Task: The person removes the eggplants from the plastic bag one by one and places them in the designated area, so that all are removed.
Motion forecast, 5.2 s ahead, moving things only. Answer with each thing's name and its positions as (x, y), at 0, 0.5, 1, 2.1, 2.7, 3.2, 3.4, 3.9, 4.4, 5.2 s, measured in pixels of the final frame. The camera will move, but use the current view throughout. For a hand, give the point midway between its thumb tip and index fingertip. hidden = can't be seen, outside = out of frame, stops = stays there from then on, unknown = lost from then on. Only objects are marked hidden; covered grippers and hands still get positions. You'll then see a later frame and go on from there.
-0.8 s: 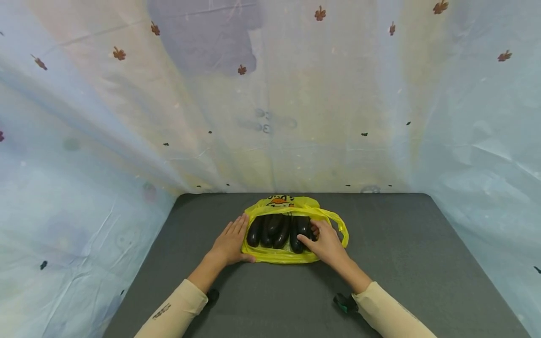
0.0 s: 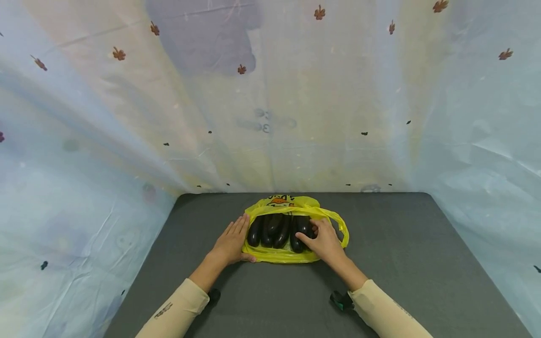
dark eggplant with green stem: (303, 226) (304, 227) (308, 229) (319, 236) (331, 232) (341, 228) (344, 226) (351, 224) (355, 228) (354, 233)
right hand: (300, 229) (301, 232) (308, 237) (323, 247) (336, 243) (347, 240) (350, 238) (356, 237) (359, 241) (357, 246)

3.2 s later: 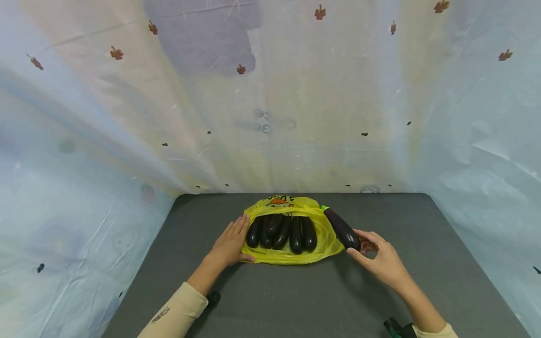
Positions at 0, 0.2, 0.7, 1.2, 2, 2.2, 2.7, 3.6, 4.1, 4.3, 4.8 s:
dark eggplant with green stem: (341, 229) (345, 227) (351, 225) (355, 229) (355, 234) stops
right hand: (347, 241) (350, 239) (356, 238) (358, 242) (357, 247) (356, 249) (356, 249) (361, 247) (359, 240) (352, 239) (330, 236)

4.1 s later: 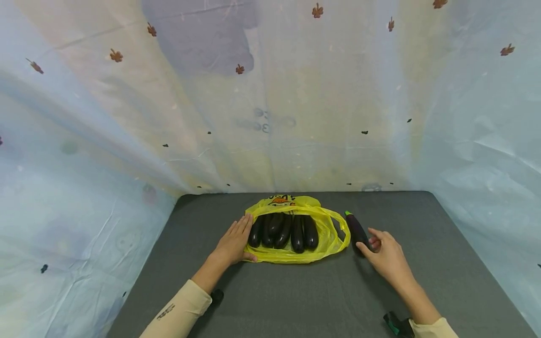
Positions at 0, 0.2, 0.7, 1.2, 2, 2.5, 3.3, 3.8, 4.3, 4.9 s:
right hand: (360, 238) (353, 237) (331, 235) (312, 236) (291, 234) (280, 232) (273, 228) stops

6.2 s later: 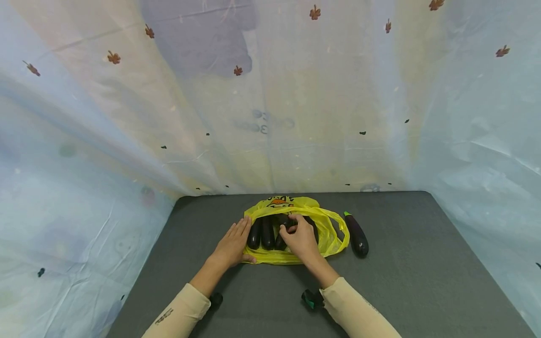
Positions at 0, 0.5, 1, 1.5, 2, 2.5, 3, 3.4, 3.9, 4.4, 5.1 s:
dark eggplant with pale purple tip: (285, 222) (288, 222) (291, 221) (296, 224) (302, 228) (313, 231) (330, 226) (348, 220) (369, 219) (375, 222) (375, 226)
right hand: (280, 222) (283, 221) (290, 224) (301, 230) (310, 236) (325, 241) (344, 239) (361, 234) (380, 234) stops

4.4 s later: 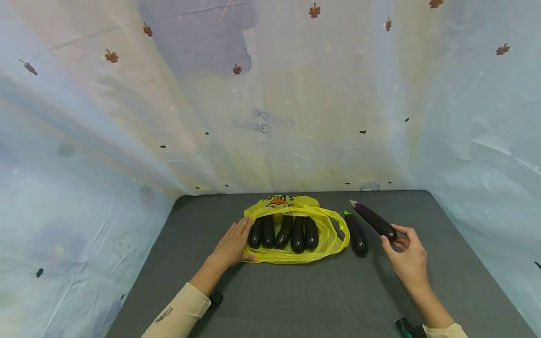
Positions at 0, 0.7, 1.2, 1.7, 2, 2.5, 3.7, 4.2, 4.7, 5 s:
dark eggplant with pale purple tip: (375, 221) (376, 225) (374, 225) (372, 227) (372, 229) (371, 230) (367, 232) stops
right hand: (386, 234) (384, 234) (383, 235) (383, 236) (381, 241) (380, 244) (373, 246) (367, 241) (343, 240) (330, 242)

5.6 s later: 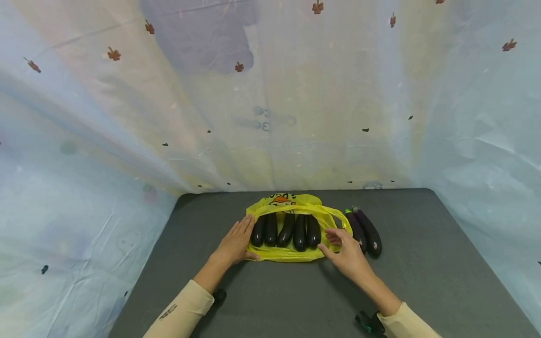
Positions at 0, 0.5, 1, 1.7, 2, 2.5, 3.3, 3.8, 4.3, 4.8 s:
dark eggplant with green stem: (313, 231) (313, 231) (313, 231) (313, 231) (312, 231) (312, 231) (312, 230) (314, 231) (318, 234) (323, 238)
right hand: (319, 240) (315, 238) (314, 240) (312, 239) (310, 241) (312, 242) (312, 240) (316, 240) (321, 243) (328, 248)

